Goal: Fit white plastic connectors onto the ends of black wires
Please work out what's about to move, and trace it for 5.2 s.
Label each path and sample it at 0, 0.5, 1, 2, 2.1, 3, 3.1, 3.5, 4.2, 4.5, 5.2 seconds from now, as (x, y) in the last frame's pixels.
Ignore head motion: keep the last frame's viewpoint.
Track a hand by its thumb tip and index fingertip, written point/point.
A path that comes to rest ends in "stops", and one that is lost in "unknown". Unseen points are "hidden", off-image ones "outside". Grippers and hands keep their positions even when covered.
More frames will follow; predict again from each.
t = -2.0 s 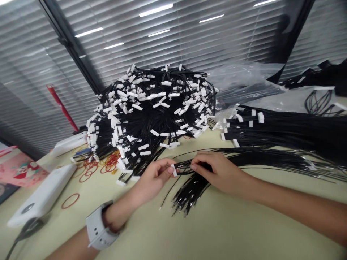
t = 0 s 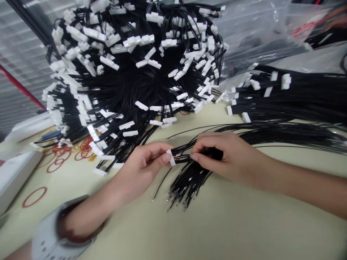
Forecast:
white plastic connector: (171, 157) (171, 158) (172, 161) (176, 166) (176, 166) (176, 166) (175, 166) (178, 169) (180, 172) (179, 173) (176, 165)
bunch of black wires: (189, 152) (187, 153) (187, 156) (191, 160) (191, 160) (191, 159) (190, 160) (191, 161) (190, 164) (190, 165) (189, 159)
left hand: (173, 154)/(179, 157) (173, 155)/(179, 158) (175, 159)/(180, 161) (180, 162)/(184, 164) (179, 162)/(185, 164) (179, 163)/(184, 165) (179, 163)/(184, 165) (181, 169)/(187, 170) (182, 170)/(187, 176) (183, 170)/(188, 175) (181, 162)/(187, 162)
right hand: (196, 156)/(196, 163) (196, 155)/(194, 163) (195, 159)/(195, 166) (198, 166)/(201, 173) (199, 166)/(202, 173) (199, 164)/(202, 173) (199, 164)/(202, 173) (196, 164)/(198, 172) (194, 167)/(197, 175) (194, 168)/(196, 175) (191, 162)/(192, 169)

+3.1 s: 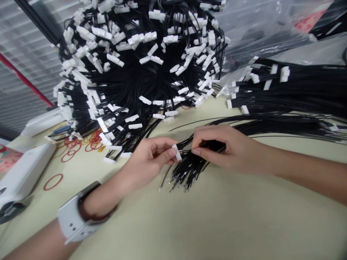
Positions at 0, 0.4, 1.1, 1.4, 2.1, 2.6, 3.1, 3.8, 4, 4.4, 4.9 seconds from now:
white plastic connector: (177, 152) (180, 155) (181, 157) (180, 158) (178, 151) (170, 142) (169, 142) (172, 145) (173, 145) (175, 149) (175, 148)
bunch of black wires: (190, 147) (190, 148) (190, 150) (190, 151) (189, 146) (186, 135) (188, 140) (189, 142) stops
left hand: (180, 150)/(185, 151) (182, 154)/(188, 156) (183, 155)/(187, 160) (184, 156)/(188, 160) (182, 148)/(187, 148) (174, 138)/(176, 144) (174, 140)/(176, 142) (177, 142)/(179, 143) (178, 144)/(181, 145) (180, 147)/(183, 147) (180, 146)/(185, 145)
right hand: (198, 150)/(200, 158) (196, 150)/(197, 157) (194, 153)/(196, 160) (193, 154)/(195, 160) (191, 148)/(191, 155) (193, 167)/(192, 173) (199, 146)/(196, 153) (196, 145)/(197, 152) (195, 146)/(195, 153) (192, 148)/(191, 155) (193, 146)/(192, 154)

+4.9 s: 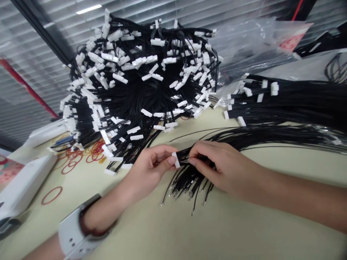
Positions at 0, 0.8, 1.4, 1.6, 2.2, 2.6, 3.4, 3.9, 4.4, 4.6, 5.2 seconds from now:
white plastic connector: (176, 160) (172, 155) (174, 158) (174, 158) (179, 166) (182, 170) (166, 156) (167, 160) (172, 166) (171, 164) (171, 158)
bunch of black wires: (188, 155) (186, 150) (187, 154) (187, 154) (189, 162) (190, 166) (183, 150) (184, 152) (185, 157) (185, 156) (182, 157)
left hand: (181, 157)/(186, 156) (176, 153)/(178, 154) (177, 155)/(181, 155) (178, 156)/(183, 156) (182, 165)/(187, 167) (183, 168)/(190, 171) (161, 156)/(180, 148) (162, 158)/(176, 154) (166, 163)/(177, 167) (170, 162)/(177, 164) (178, 161)/(178, 160)
right hand: (193, 158)/(192, 165) (194, 161)/(182, 166) (193, 160)/(194, 166) (195, 163)/(194, 168) (195, 166)/(194, 172) (198, 170)/(194, 177) (188, 183)/(181, 188) (192, 160)/(189, 160) (194, 155)/(189, 162) (194, 153)/(187, 160) (190, 154)/(186, 161)

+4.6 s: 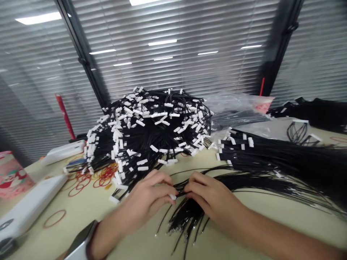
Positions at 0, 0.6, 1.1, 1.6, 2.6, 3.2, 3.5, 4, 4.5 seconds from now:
white plastic connector: (173, 196) (173, 191) (175, 193) (172, 195) (177, 201) (170, 188) (172, 193) (173, 195) (175, 197)
bunch of black wires: (184, 190) (182, 191) (182, 191) (182, 193) (184, 200) (183, 187) (185, 191) (185, 192) (186, 194)
left hand: (172, 194)/(178, 197) (178, 194)/(178, 194) (179, 197)/(179, 197) (178, 194)/(178, 194) (181, 198)/(182, 202) (174, 189)/(175, 183) (177, 194)/(178, 187) (178, 196)/(178, 188) (178, 199)/(180, 191)
right hand: (191, 189)/(186, 195) (188, 189)/(185, 195) (188, 191)/(184, 199) (190, 190)/(186, 197) (187, 196)/(176, 197) (189, 200)/(187, 207) (189, 190)/(188, 195) (190, 193)/(190, 199) (191, 196)/(191, 202)

